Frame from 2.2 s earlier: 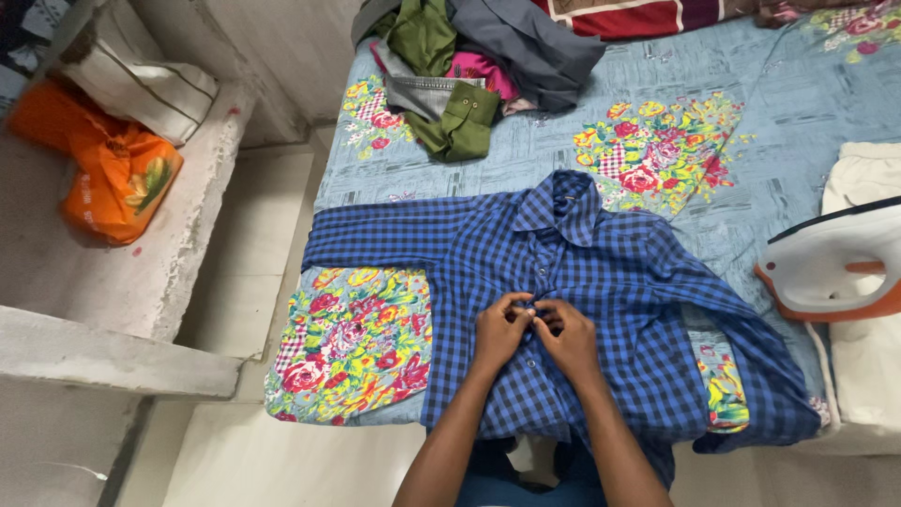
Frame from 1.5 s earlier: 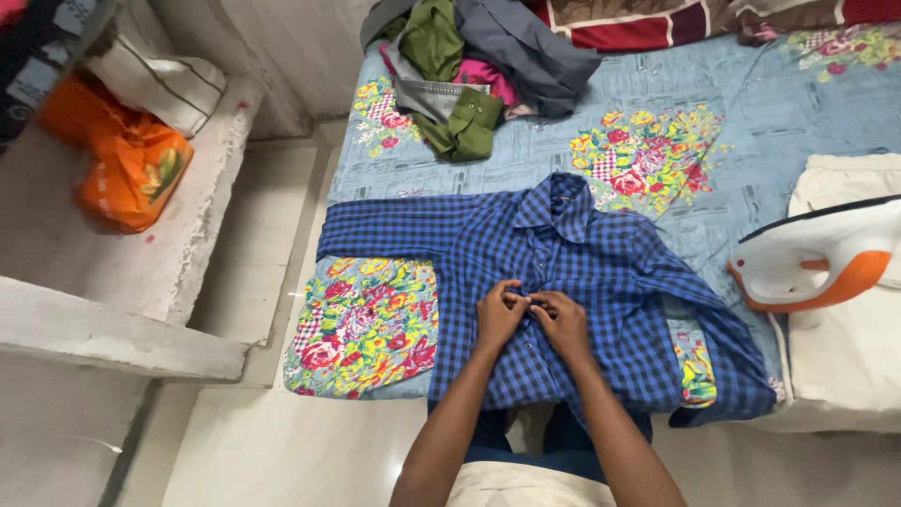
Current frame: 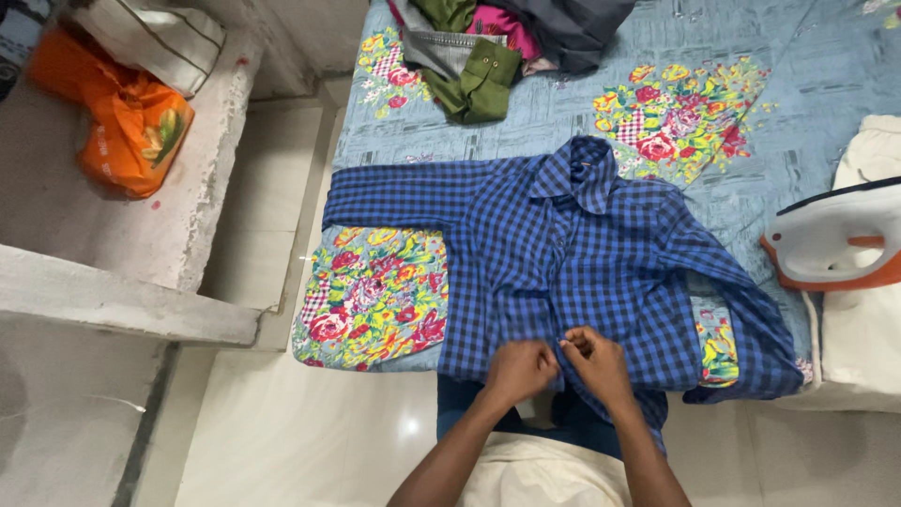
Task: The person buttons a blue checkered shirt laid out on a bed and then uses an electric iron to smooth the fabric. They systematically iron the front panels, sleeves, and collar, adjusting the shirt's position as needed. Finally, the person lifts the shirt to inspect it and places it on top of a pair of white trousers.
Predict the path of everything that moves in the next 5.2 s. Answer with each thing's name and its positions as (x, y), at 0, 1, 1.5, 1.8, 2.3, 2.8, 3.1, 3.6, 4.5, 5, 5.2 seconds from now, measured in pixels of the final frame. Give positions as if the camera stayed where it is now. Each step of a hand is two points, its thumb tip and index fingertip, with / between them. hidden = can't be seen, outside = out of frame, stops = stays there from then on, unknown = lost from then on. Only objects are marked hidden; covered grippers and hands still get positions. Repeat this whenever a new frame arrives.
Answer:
left hand: (554, 364)/(549, 362) (560, 352)/(554, 347) (552, 339)/(549, 337) (551, 338)/(551, 337) (553, 339)/(548, 310) (550, 312)/(543, 296) (547, 254)/(540, 241) (557, 325)/(551, 318) (551, 324)/(551, 326) stops
right hand: (563, 342)/(568, 335) (572, 343)/(576, 336) (571, 347)/(562, 334) (562, 349)/(560, 335) (557, 348)/(556, 334) (568, 362)/(576, 348) (579, 334)/(587, 324) (572, 325)/(578, 319) (562, 332)/(565, 321) (557, 338)/(561, 318) (556, 339)/(558, 319)

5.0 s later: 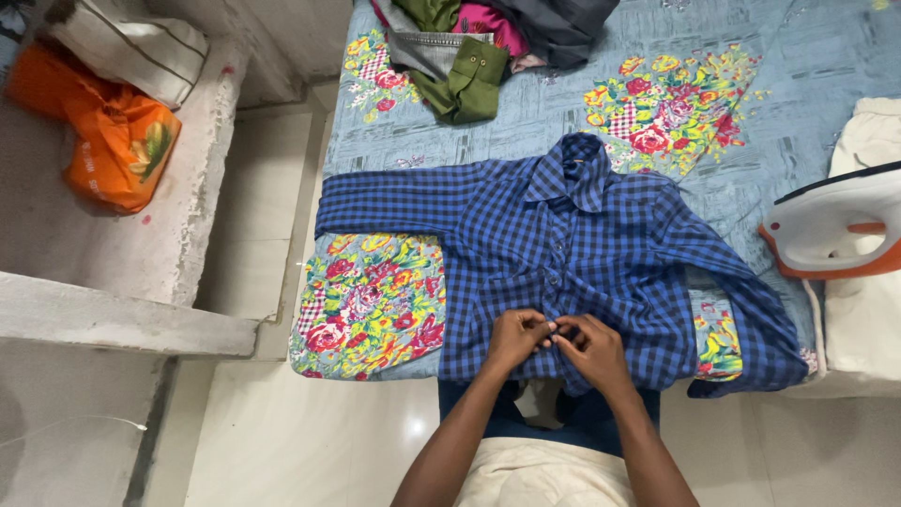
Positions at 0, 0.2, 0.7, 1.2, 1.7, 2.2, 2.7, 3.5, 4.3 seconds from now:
left hand: (554, 325)/(552, 326) (552, 325)/(550, 326) (546, 330)/(533, 314) (540, 316)/(529, 309) (543, 326)/(538, 314) (563, 364)/(557, 355) (564, 362)/(562, 354) (560, 358)/(556, 347) (553, 394)/(551, 384)
right hand: (557, 340)/(560, 319) (556, 340)/(557, 320) (556, 341)/(554, 325) (561, 341)/(564, 328) (612, 343)/(618, 342) (585, 362)/(593, 354) (572, 368)/(576, 357) (563, 367)/(570, 353) (565, 399)/(570, 385)

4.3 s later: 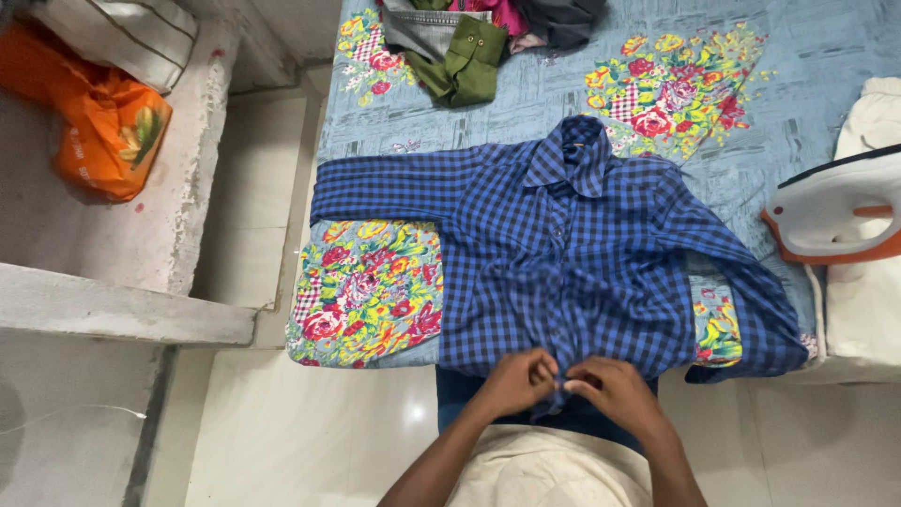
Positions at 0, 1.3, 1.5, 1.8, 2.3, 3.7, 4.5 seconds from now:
blue checkered shirt: (563, 261) (559, 255) (541, 227) (537, 225) (545, 230) (553, 230) (547, 242)
white and orange electric iron: (840, 208) (840, 208) (840, 208) (840, 208) (840, 208) (838, 194) (625, 240)
left hand: (554, 383)/(551, 372) (414, 167)/(405, 155) (375, 130)/(366, 124) (392, 143)/(377, 123) (462, 320)/(439, 324) (521, 234)/(506, 226) (581, 101)/(565, 92)
right hand: (566, 387)/(570, 374) (622, 166)/(644, 152) (634, 108)/(652, 106) (590, 129)/(610, 96) (688, 245)/(710, 242) (839, 218)/(854, 209) (622, 230)/(634, 220)

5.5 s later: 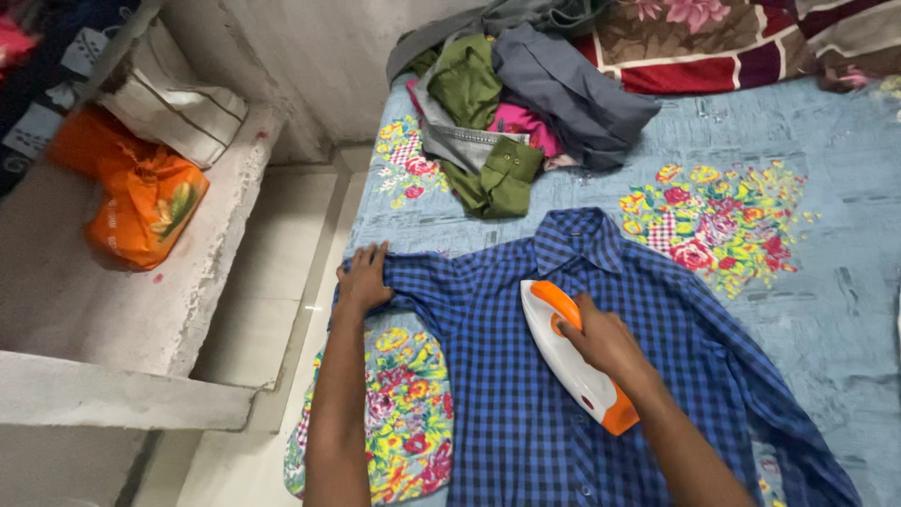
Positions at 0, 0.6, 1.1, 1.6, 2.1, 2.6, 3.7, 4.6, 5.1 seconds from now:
white and orange electric iron: (574, 353) (529, 323) (523, 320) (524, 321) (531, 300) (529, 321) (652, 340) (654, 349) (673, 409)
left hand: (390, 294)/(384, 248) (354, 279)/(340, 276) (372, 329)/(362, 306) (329, 337)/(335, 320) (434, 302)/(419, 273) (435, 302)/(414, 267) (565, 215)/(554, 207) (493, 348)/(466, 324) (455, 431)/(449, 432)
right hand: (560, 324)/(577, 311) (512, 292)/(534, 281) (508, 289)/(529, 277) (505, 303)/(525, 274) (520, 273)/(541, 253) (513, 293)/(534, 271) (640, 310)/(662, 302) (640, 312)/(665, 301) (662, 371)/(688, 357)

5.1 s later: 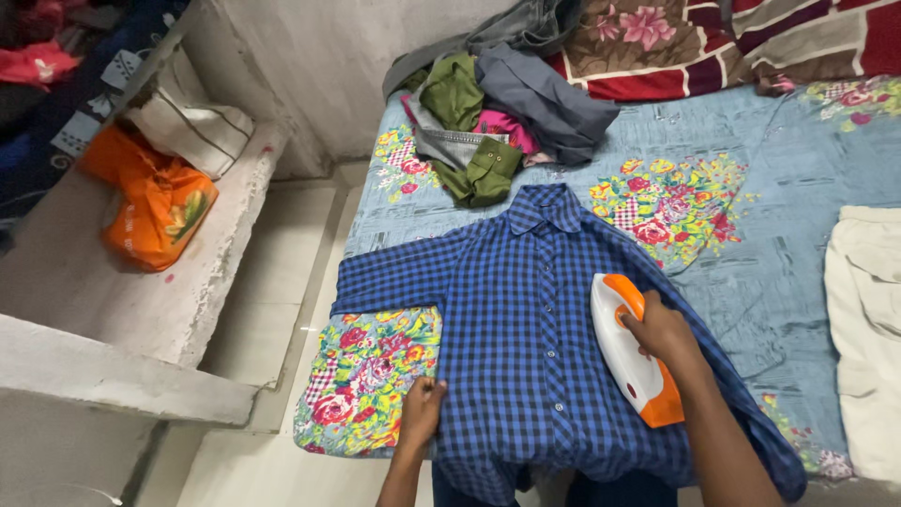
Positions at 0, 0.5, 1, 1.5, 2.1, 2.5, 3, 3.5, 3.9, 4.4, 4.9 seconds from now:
white and orange electric iron: (633, 348) (635, 351) (639, 353) (649, 353) outside outside outside (876, 479) (800, 448) (730, 375) (658, 321)
left hand: (447, 383)/(442, 387) (453, 468)/(429, 446) (436, 482)/(428, 463) (586, 506)/(568, 468) (714, 452)/(703, 422) (759, 413)/(752, 391) (778, 378)/(787, 368) (787, 255)/(798, 231) (627, 254)/(623, 242) (638, 225)/(643, 213) (581, 252)/(577, 230)
right hand: (623, 315)/(645, 305) (622, 319)/(645, 309) (625, 323)/(648, 311) (636, 323)/(662, 311) outside outside outside (884, 487)/outside (815, 474)/(839, 455) (736, 365)/(738, 349) (653, 284)/(676, 286)

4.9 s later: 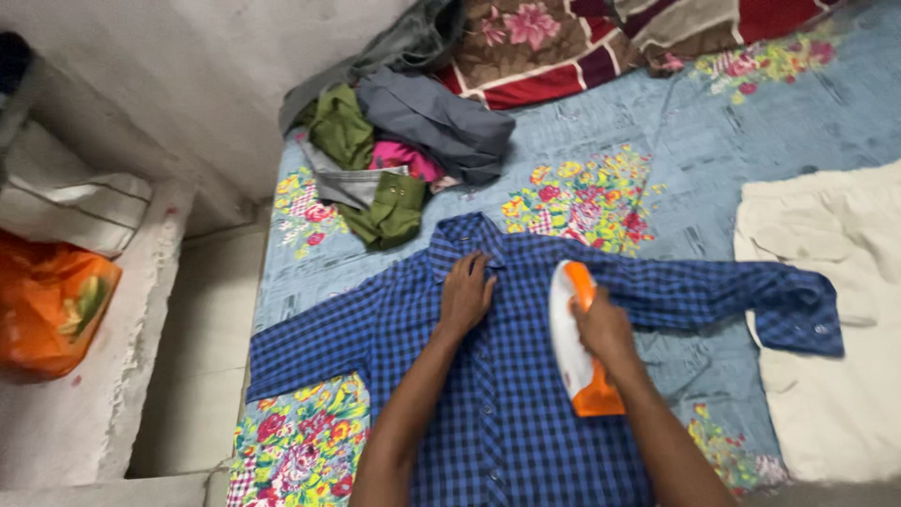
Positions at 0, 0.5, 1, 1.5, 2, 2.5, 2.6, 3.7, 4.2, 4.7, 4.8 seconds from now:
blue checkered shirt: (489, 373) (489, 373) (489, 373) (487, 365) (471, 364) (471, 364) (471, 364) (465, 372) (478, 370) stops
white and orange electric iron: (583, 338) (558, 332) (526, 298) (516, 310) (428, 326) (421, 366) (417, 355) (423, 370) (428, 394) (433, 407) (432, 418)
left hand: (493, 281)/(485, 258) (435, 336)/(416, 304) (413, 326)/(395, 301) (282, 322)/(269, 322) (340, 351)/(322, 320) (301, 359)/(282, 328) (299, 358)/(278, 330) (377, 431)/(374, 432) (357, 424)/(366, 420) (367, 388)/(366, 392) (368, 393)/(360, 392)
right hand: (572, 301)/(596, 297) (545, 300)/(559, 295) (511, 269)/(530, 263) (497, 288)/(518, 275) (403, 300)/(423, 289) (401, 361)/(407, 343) (392, 339)/(400, 320) (403, 345)/(419, 322) (410, 372)/(425, 347) (405, 382)/(424, 359) (402, 396)/(419, 369)

